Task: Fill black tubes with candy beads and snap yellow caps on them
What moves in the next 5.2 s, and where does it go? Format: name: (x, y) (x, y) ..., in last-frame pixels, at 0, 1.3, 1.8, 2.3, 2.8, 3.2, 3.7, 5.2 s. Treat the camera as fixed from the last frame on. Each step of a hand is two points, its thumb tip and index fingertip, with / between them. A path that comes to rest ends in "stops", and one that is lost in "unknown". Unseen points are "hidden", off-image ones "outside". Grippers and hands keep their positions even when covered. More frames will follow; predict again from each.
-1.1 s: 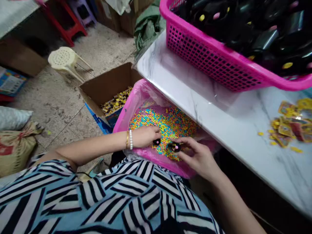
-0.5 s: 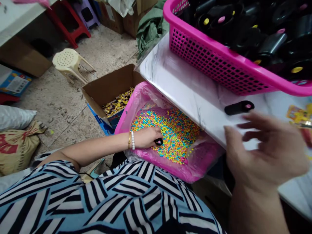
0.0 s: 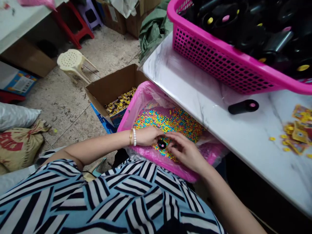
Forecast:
black tube with pink dot: (161, 144) (171, 154) (194, 136) (244, 142) (244, 136) (244, 137) (244, 136) (254, 141)
yellow ring cap with tab: hidden hidden hidden hidden outside (270, 145) (261, 137) (260, 139)
left hand: (156, 140)/(160, 141) (194, 138)/(170, 146) (195, 146)/(209, 133) (237, 144)/(245, 140) (248, 145)/(245, 135) (248, 144)/(245, 135) (245, 141)/(247, 136) (265, 139)/(254, 141)
right hand: (168, 146)/(161, 138) (171, 159)/(166, 149) (198, 144)/(203, 132) outside outside (279, 145)/(264, 138) (269, 136)/(256, 134) (277, 139)/(261, 138)

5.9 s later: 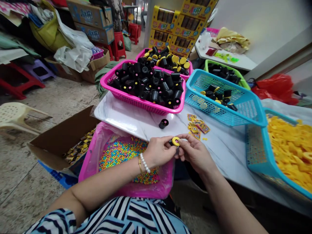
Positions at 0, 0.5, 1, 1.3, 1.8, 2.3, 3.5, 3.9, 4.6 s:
black tube with pink dot: (174, 142) (176, 143) (174, 142) (174, 142) (197, 136) hidden hidden hidden hidden
yellow ring cap with tab: (176, 141) (177, 141) (176, 141) (175, 139) (198, 134) hidden hidden hidden hidden
small bunch of yellow printed packets: (194, 130) (194, 130) (194, 130) (194, 130) (194, 130) (194, 130) (194, 130) (194, 130) (197, 118)
left hand: (176, 146)/(181, 143) (178, 142)/(177, 141) (179, 147)/(180, 144) (176, 148)/(176, 137) (175, 151)/(175, 137) (191, 137)/(190, 131) (189, 130)/(187, 128) (188, 133)/(191, 130) (189, 132)/(189, 131)
right hand: (176, 139)/(176, 139) (176, 138)/(177, 140) (182, 141)/(180, 139) (173, 138)/(173, 136) (191, 133)/(191, 132) (211, 118)/(210, 119) outside (244, 137)/(238, 132) (202, 117)/(197, 115)

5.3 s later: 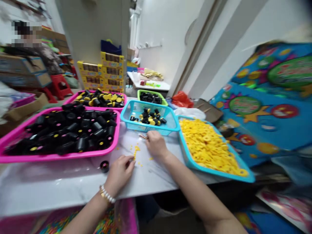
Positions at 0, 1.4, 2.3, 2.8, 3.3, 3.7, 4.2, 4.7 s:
left hand: (135, 160)/(136, 158) (137, 159)/(139, 158) (136, 160)/(138, 158) (133, 158)/(134, 148) (104, 172)/(105, 164) (106, 163)/(102, 159) (106, 162)/(103, 159) (109, 162)/(106, 158)

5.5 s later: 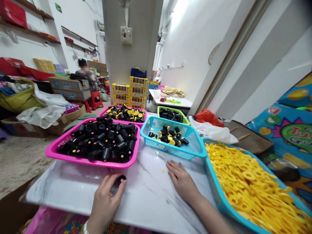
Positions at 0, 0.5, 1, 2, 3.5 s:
right hand: (170, 171)/(164, 165) (133, 150)/(134, 144) (134, 156)/(134, 151) (152, 158)/(156, 161) (161, 178)/(159, 162)

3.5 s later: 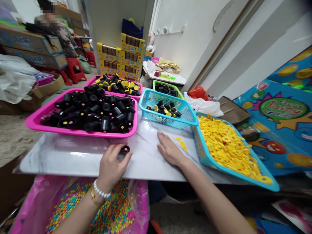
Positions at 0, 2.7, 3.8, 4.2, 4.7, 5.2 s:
black tube with pink dot: (124, 152) (113, 157) stops
handful of black tubes: hidden (99, 123) (105, 106) (96, 101) (68, 222) (58, 229)
left hand: (128, 152)/(126, 145) (96, 133)/(87, 124) (105, 101)/(103, 99) (90, 99)/(92, 94) outside/(73, 218) (87, 85)/(90, 84)
right hand: (156, 145)/(154, 133) (110, 113)/(121, 104) (107, 99)/(109, 104) (98, 97)/(104, 101) unknown

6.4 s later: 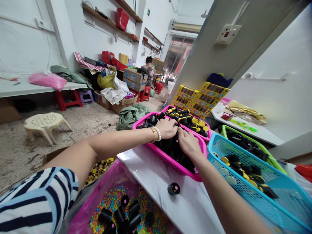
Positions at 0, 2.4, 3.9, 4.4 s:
handful of black tubes: (175, 138) (127, 214) (138, 231) (138, 231)
left hand: (176, 127)/(175, 124) outside/(127, 203) unknown
right hand: (177, 129)/(175, 129) (126, 228)/(126, 205) (172, 100)/(167, 111) unknown

